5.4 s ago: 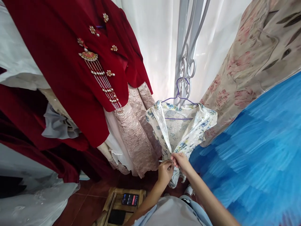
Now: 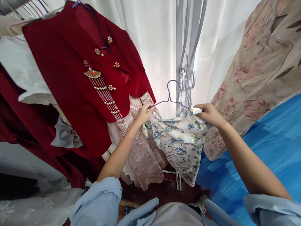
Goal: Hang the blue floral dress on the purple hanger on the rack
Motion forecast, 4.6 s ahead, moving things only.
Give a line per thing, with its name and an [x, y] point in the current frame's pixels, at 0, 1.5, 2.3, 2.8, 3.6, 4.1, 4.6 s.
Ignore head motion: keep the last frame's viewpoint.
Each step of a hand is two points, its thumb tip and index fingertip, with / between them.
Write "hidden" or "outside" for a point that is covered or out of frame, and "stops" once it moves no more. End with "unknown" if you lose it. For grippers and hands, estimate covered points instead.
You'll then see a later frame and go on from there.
white dress with blue floral print: [180, 142] [189, 158] [194, 136] [186, 149] [187, 143] [183, 141] [189, 146]
purple wire hanger: [170, 104] [208, 117] [206, 109] [205, 104] [194, 105] stops
left hand: [154, 108]/[155, 109] [236, 106]/[236, 113] unknown
right hand: [195, 114]/[192, 116] [231, 143]/[237, 134] [192, 175]/[186, 161] [205, 202]/[197, 197] [187, 161]/[189, 167] [182, 162]/[182, 169] [192, 108]/[189, 111]

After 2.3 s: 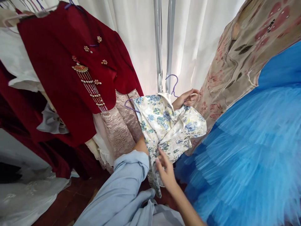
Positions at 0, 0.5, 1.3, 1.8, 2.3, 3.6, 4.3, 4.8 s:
white dress with blue floral print: [166, 131] [160, 142] [163, 137] [160, 135] [160, 138] [160, 140] [162, 133] [153, 132]
purple wire hanger: [167, 108] [165, 102] [156, 109] stops
right hand: [157, 161]/[156, 151] [168, 185]/[165, 182] [160, 152]/[162, 158] [154, 152]/[153, 158] [161, 106]/[160, 108] [166, 113]/[165, 118] [155, 142]/[156, 148] [154, 145]/[155, 145]

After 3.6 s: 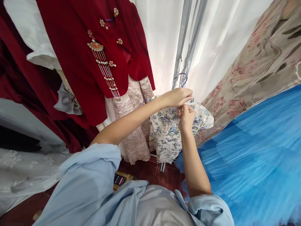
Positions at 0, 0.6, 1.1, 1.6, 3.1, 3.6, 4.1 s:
white dress with blue floral print: [173, 131] [173, 124] [163, 123] [177, 127] [161, 145] [143, 146] [130, 147]
left hand: [192, 98]/[188, 102] [184, 95]/[181, 96] [142, 80]/[142, 86] [147, 112]/[150, 116] [161, 135]/[165, 143] [136, 129]/[135, 130] [131, 138]/[130, 140]
right hand: [182, 104]/[180, 110] [164, 133]/[164, 139] [163, 136]/[163, 136] [162, 135]/[167, 126] [156, 149]/[152, 149] [153, 155]/[153, 156] [143, 153]/[142, 151]

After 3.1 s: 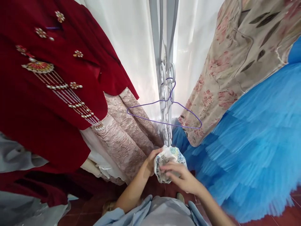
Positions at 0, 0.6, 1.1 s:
white dress with blue floral print: [170, 163] [151, 175] [136, 186]
left hand: [165, 150]/[172, 156] [137, 160]/[137, 162] [135, 176]/[134, 179]
right hand: [168, 173]/[163, 174] [166, 179]/[165, 178] [154, 183]/[151, 181]

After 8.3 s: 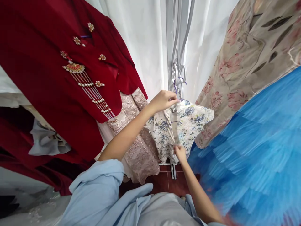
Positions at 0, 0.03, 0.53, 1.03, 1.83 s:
white dress with blue floral print: [176, 129] [176, 128] [171, 142] [195, 174] [169, 144]
left hand: [179, 101]/[177, 104] [175, 99]/[172, 101] [150, 115]/[149, 122] unknown
right hand: [173, 142]/[174, 150] [173, 145]/[174, 152] [163, 153]/[164, 144] [196, 154]/[197, 157] [190, 115]/[188, 114]

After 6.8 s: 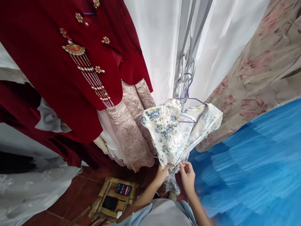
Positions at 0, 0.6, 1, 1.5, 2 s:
white dress with blue floral print: [175, 135] [173, 134] [170, 134] [169, 142] [174, 137]
left hand: [171, 164]/[170, 158] [166, 166]/[167, 158] [168, 167]/[170, 159] [153, 125]/[154, 120] [189, 113]/[186, 114]
right hand: [178, 165]/[178, 166] [167, 161]/[167, 169] [181, 116]/[180, 123] [182, 110]/[180, 115] [182, 116]/[182, 125]

